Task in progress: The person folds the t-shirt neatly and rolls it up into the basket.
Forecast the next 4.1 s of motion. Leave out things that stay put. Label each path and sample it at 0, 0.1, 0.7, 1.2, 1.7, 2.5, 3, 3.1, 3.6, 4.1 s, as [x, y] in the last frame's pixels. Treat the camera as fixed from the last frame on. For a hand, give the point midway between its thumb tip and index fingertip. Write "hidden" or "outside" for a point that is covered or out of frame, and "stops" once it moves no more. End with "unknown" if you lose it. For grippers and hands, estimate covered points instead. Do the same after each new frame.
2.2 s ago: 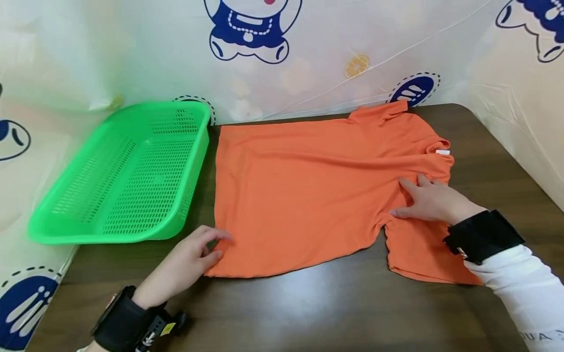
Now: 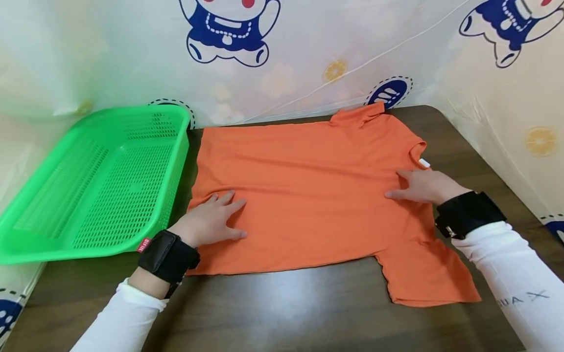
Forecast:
orange t-shirt: [313, 193] [312, 191] [312, 186] stops
right hand: [383, 183] [381, 182] [384, 178] [360, 181] unknown

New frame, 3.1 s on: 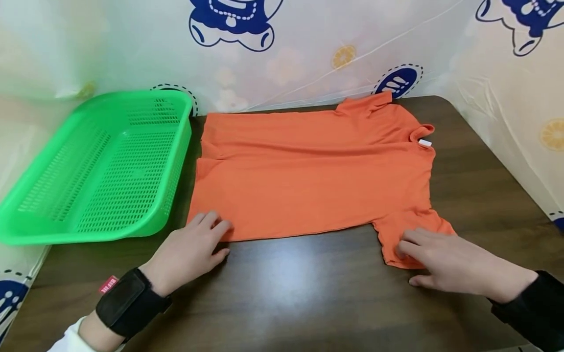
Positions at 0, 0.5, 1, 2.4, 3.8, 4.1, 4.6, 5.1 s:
left hand: [219, 242] [204, 236] [276, 249] [434, 308] [399, 277] [398, 265] [376, 262] [212, 244]
right hand: [400, 274] [414, 256] [401, 227] [386, 164] [400, 214] [405, 249] [405, 253] [435, 231]

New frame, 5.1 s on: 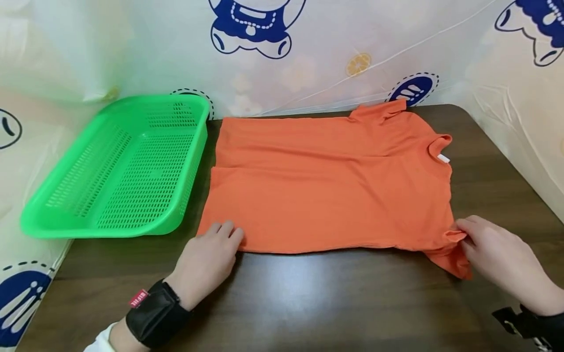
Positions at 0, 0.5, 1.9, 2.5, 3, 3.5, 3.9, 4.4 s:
orange t-shirt: [333, 182] [333, 179] [326, 193] [326, 187] stops
left hand: [227, 244] [225, 230] [192, 216] [210, 194] [203, 215] [204, 238] [209, 242] [273, 231]
right hand: [450, 240] [435, 222] [440, 188] [390, 158] [409, 183] [413, 202] [438, 198] [438, 229]

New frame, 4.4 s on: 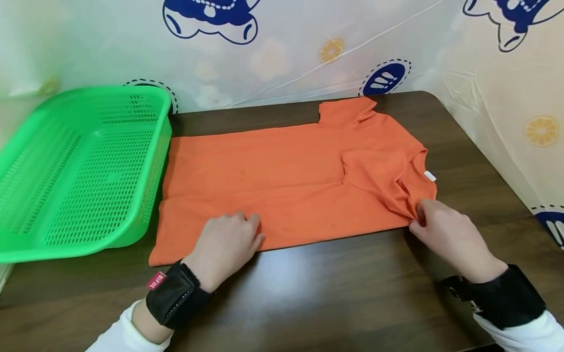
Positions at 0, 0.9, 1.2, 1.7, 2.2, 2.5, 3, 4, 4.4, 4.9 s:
left hand: [246, 236] [238, 239] [237, 241] [233, 241] [232, 242] [232, 242] [235, 243] [235, 245] [304, 196] [341, 194]
right hand: [415, 221] [447, 187] [440, 201] [458, 199] [459, 185] [457, 202] [433, 190] [391, 148] [411, 188] [419, 186]

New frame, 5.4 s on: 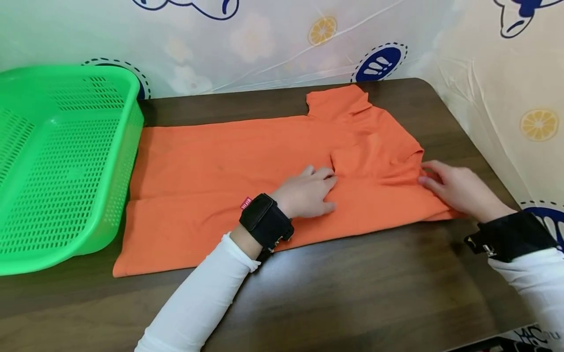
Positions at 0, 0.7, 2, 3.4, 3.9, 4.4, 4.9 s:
orange t-shirt: [284, 182] [287, 184] [292, 185] [299, 207] [298, 209] stops
left hand: [330, 192] [203, 212] [173, 251] [158, 271] [192, 233] [221, 152] [188, 149]
right hand: [413, 173] [350, 179] [364, 207] [394, 220] [381, 206] [375, 209] [375, 195]

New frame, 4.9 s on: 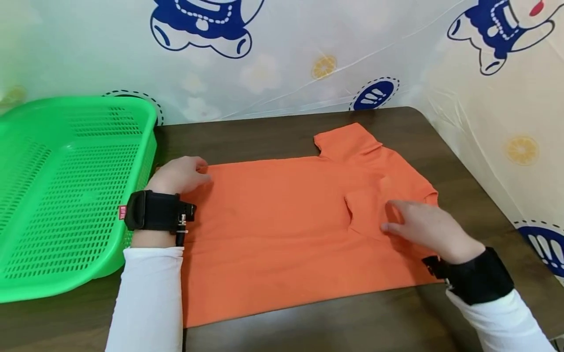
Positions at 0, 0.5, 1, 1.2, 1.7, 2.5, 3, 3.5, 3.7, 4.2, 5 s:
orange t-shirt: [300, 227] [302, 230] [302, 232] [304, 234] [303, 233] [303, 229] [301, 229] [304, 237] [304, 245] [305, 249] [300, 249]
right hand: [376, 214] [350, 144] [337, 136] [339, 140] [341, 143] [350, 128] [369, 119] [407, 144] [414, 173] [421, 229] [414, 280]

